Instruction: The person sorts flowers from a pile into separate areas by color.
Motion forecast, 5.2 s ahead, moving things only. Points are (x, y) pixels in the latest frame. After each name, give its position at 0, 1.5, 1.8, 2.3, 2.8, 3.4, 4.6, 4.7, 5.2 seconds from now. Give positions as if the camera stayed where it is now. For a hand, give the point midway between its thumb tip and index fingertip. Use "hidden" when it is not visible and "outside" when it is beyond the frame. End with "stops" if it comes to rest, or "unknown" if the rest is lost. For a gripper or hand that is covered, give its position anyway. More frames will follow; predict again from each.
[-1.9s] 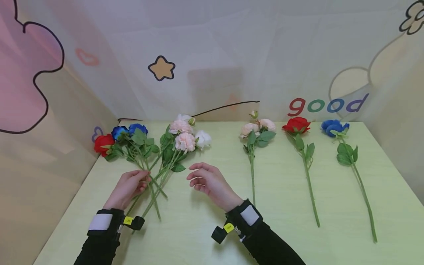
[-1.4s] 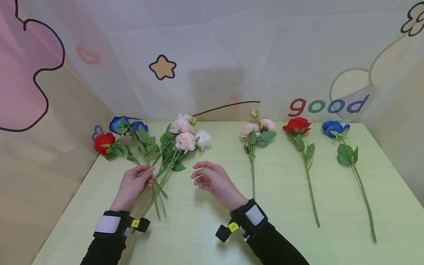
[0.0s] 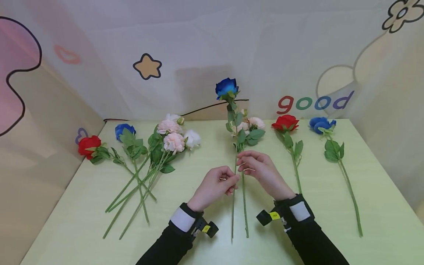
dark blue rose with light blue shading: (235, 140) (247, 141) (268, 138) (321, 138) (348, 142) (337, 151) (340, 154) stops
left hand: (239, 176) (239, 172) (230, 164) (221, 159) (220, 160) (218, 160) (217, 160) (217, 160) (210, 158)
right hand: (241, 155) (249, 154) (269, 153) (319, 151) (340, 153) (337, 165) (340, 168) (340, 166) (320, 152)

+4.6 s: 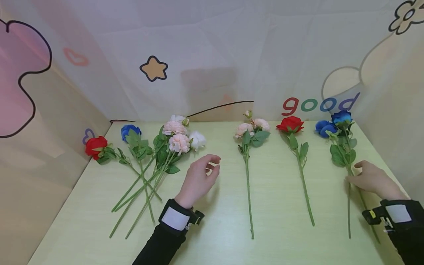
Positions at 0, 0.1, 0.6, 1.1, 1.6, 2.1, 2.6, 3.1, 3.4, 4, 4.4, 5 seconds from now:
pink peony spray: (166, 161) (166, 161) (166, 161) (166, 161) (166, 161) (166, 161) (166, 161) (166, 161) (167, 161) (166, 160) (163, 153) (162, 143)
left hand: (222, 161) (222, 161) (215, 159) (213, 158) (208, 163) (177, 169) (159, 181) (161, 186) (163, 186) (162, 183) (164, 179) (174, 167)
right hand: (346, 170) (346, 168) (325, 154) (281, 149) (240, 153) (219, 156) (197, 163) (195, 165) (196, 165) (196, 165) (197, 164) (200, 164)

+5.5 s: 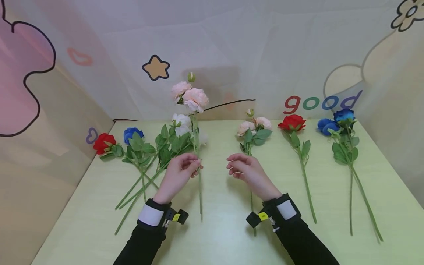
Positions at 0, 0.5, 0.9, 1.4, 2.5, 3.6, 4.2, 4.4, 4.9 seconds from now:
pink peony spray: (196, 135) (222, 132) (222, 136) (222, 138) (261, 147) (256, 157) stops
left hand: (205, 159) (230, 157) (232, 159) (231, 159) (228, 154) stops
right hand: (231, 159) (250, 153) (236, 172) (231, 184) (264, 188) (259, 194) (252, 188) (252, 188) (253, 178)

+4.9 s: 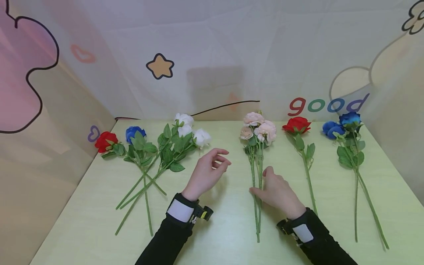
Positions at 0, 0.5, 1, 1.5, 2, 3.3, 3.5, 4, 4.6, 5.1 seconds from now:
bright blue rose: (142, 160) (142, 160) (142, 160) (142, 160) (142, 160) (143, 160) (143, 158) (144, 159) (156, 149) (196, 136)
left hand: (231, 156) (232, 157) (231, 157) (226, 157) (199, 161) (153, 182) (153, 177) (156, 174) (169, 165) (206, 156)
right hand: (256, 181) (256, 177) (257, 175) (251, 166) (225, 156) (197, 175) (199, 174) (206, 173) (220, 171) (242, 166)

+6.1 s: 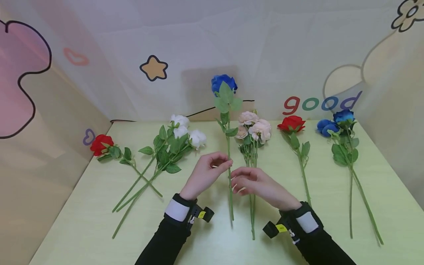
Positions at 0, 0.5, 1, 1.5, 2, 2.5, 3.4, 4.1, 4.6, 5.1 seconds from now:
bright blue rose: (227, 135) (227, 140) (228, 140) (234, 141) (257, 142) (315, 142) (343, 155) (326, 159) (349, 147) (343, 153)
left hand: (233, 160) (235, 160) (235, 161) (226, 161) (216, 164) (215, 166) stops
right hand: (234, 176) (231, 184) (232, 183) (239, 182) (260, 184) (310, 183) (341, 196) (337, 193) (345, 190) (343, 191)

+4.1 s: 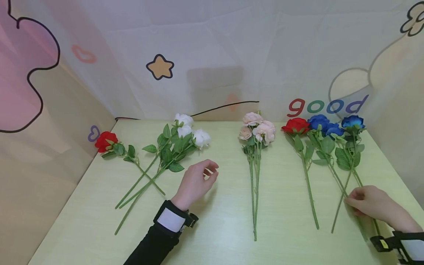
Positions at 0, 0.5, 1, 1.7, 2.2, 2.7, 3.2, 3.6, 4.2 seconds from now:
bright blue rose: (331, 162) (354, 151) (347, 156) stops
left hand: (220, 168) (220, 168) (220, 168) (218, 168) (217, 169) (203, 171) (173, 171) (165, 173) (155, 178)
right hand: (340, 197) (349, 194) (347, 195) (347, 185) (349, 180) (330, 168) (287, 161) (257, 164) (241, 165)

